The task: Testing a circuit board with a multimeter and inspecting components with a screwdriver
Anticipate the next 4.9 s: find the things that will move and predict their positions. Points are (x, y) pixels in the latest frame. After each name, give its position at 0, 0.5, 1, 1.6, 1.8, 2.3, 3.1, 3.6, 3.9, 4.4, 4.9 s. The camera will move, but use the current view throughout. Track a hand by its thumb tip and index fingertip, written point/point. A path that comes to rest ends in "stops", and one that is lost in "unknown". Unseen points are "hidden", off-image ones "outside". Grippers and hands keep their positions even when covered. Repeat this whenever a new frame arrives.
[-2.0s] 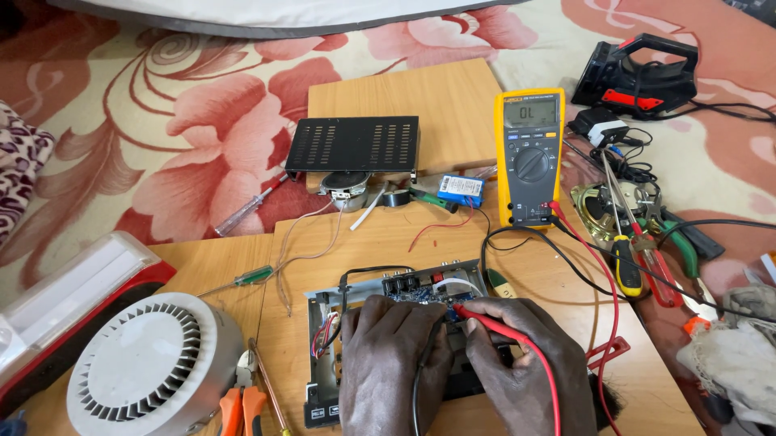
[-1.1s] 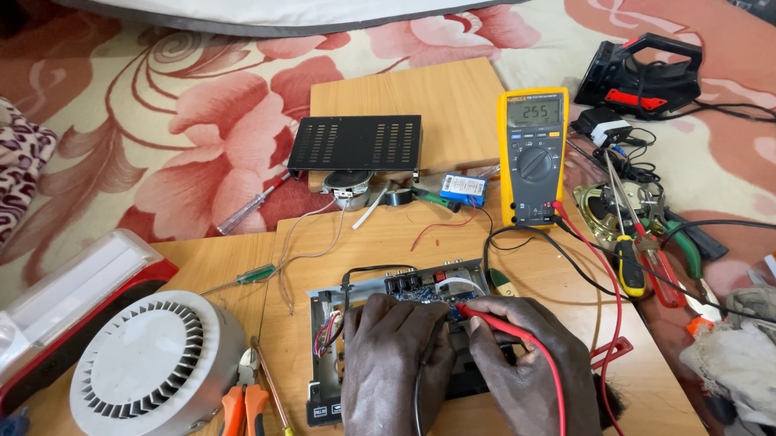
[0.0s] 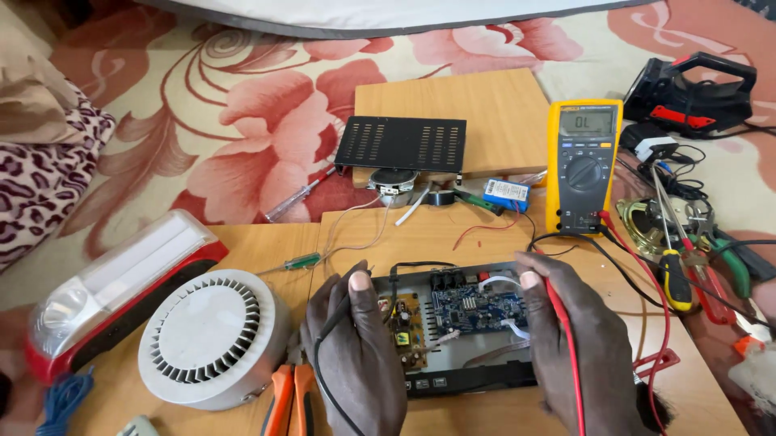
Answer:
open set-top box with circuit boards: (446, 329) (449, 324) (445, 311) (482, 292) (478, 286) (464, 271) (456, 284) (438, 289) (435, 292) (431, 301) (429, 308)
red multimeter probe: (555, 300) (571, 282) (583, 284) (629, 283) (615, 272) (583, 253) (573, 257) (548, 262) (552, 264) (532, 281) (503, 280)
black multimeter probe: (338, 312) (299, 301) (295, 285) (335, 293) (343, 310) (450, 323) (444, 326) (438, 331) (431, 341) (423, 335) (413, 345)
left hand: (356, 286)/(364, 269) (312, 273)/(348, 263) (287, 268)/(354, 257) (321, 273)/(360, 256) (346, 284)/(362, 256) (456, 300)/(443, 297) (455, 299)/(450, 287) (442, 317)/(429, 300) (437, 325)/(429, 304) (427, 329)/(421, 314) (418, 334)/(418, 319)
right hand: (528, 281)/(518, 259) (523, 277)/(527, 248) (535, 274)/(559, 239) (581, 245)/(586, 230) (582, 235)/(596, 225) (554, 230)/(564, 209) (546, 241)/(550, 220) (520, 244)/(525, 223) (523, 247)/(528, 225) (530, 280)/(520, 243) (491, 282)/(479, 257)

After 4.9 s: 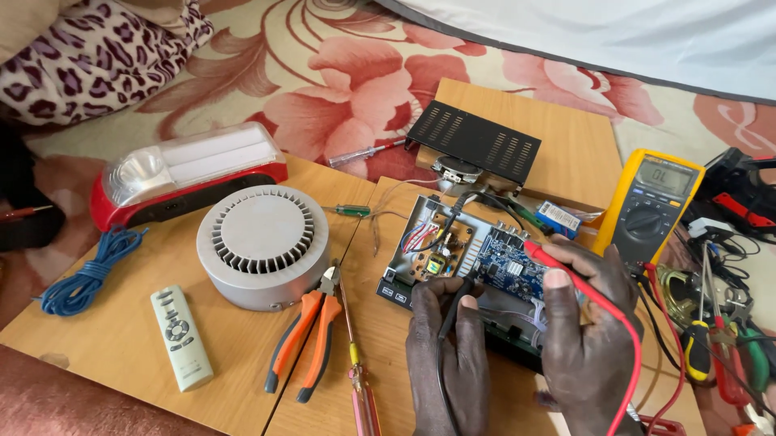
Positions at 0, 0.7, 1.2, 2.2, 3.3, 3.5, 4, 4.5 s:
open set-top box with circuit boards: (483, 281) (496, 289) (488, 280) (483, 279) (487, 283) stops
red multimeter probe: (567, 276) (569, 298) (555, 282) (547, 271) (542, 284) stops
right hand: (558, 272)/(547, 251) (553, 286)/(543, 275) (538, 275)/(535, 266) (537, 271)/(526, 257) (528, 283)/(524, 276) stops

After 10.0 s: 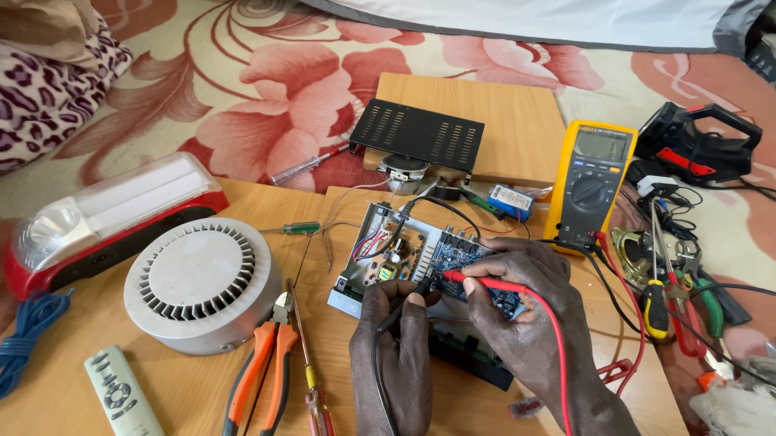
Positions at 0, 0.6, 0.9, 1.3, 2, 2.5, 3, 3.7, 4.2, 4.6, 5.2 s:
open set-top box with circuit boards: (436, 288) (437, 288) (436, 291) (437, 291) (431, 295) (419, 299) (419, 299) (419, 300) (423, 298) (425, 297) (427, 290)
red multimeter probe: (484, 282) (485, 282) (477, 284) (475, 295) (480, 322) (476, 317) (456, 317) (387, 303) (397, 303) (399, 303) (412, 302)
black multimeter probe: (399, 310) (398, 311) (392, 304) (418, 300) (436, 314) (434, 304) (443, 282) (504, 262) (509, 258) (524, 268) (520, 275)
left hand: (413, 298)/(421, 297) (413, 299)/(421, 297) (405, 294)/(403, 279) (435, 293)/(438, 268) (468, 306)/(446, 279) (458, 300)/(440, 284) (440, 318)/(444, 277) (407, 291)/(413, 287) (414, 292)/(419, 288) (416, 293)/(418, 289) (424, 303)/(426, 285)
right hand: (474, 282)/(468, 274) (476, 281)/(469, 274) (463, 286)/(463, 279) (457, 300)/(455, 278) (453, 303)/(453, 280) (459, 303)/(454, 272) (467, 274)/(460, 250) (485, 264)/(471, 255) (490, 260)/(474, 247) (497, 260)/(492, 249) (494, 259)/(503, 240)

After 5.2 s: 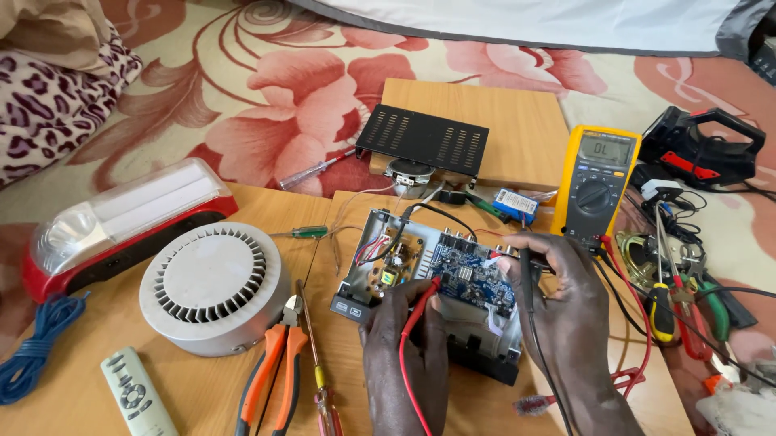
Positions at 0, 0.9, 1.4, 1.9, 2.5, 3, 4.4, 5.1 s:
red multimeter probe: (420, 305) (409, 316) stops
black multimeter probe: (526, 279) (527, 297) (519, 300) (504, 301) stops
left hand: (431, 306)/(434, 289) (422, 312)/(427, 294) (428, 309)/(427, 300) (422, 311)/(419, 300) (425, 308)/(427, 300) stops
right hand: (500, 262)/(509, 244) (490, 288)/(485, 278) (483, 292)/(479, 281) (471, 292)/(467, 281) (475, 295)/(471, 288) stops

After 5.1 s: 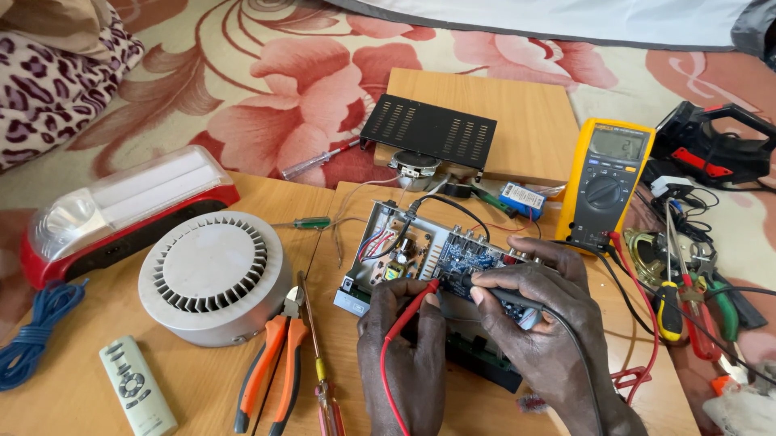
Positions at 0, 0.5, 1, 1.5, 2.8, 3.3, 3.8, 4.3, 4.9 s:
black multimeter probe: (509, 297) (509, 297) (510, 297) (511, 297) (510, 297) (511, 298) (512, 297) (510, 281) (490, 296)
left hand: (430, 300)/(431, 295) (429, 300)/(430, 296) (429, 299)/(430, 295) (430, 300)/(431, 296) (431, 299)/(432, 295) (431, 300)/(432, 295) (431, 300)/(432, 293) (432, 302)/(434, 296) (434, 292)/(436, 262)
right hand: (482, 290)/(478, 285) (483, 290)/(476, 283) (482, 290)/(478, 285) (482, 292)/(477, 283) (481, 292)/(477, 284) (481, 292)/(477, 284) (485, 292)/(478, 283) (480, 279)/(479, 267) (463, 293)/(462, 273)

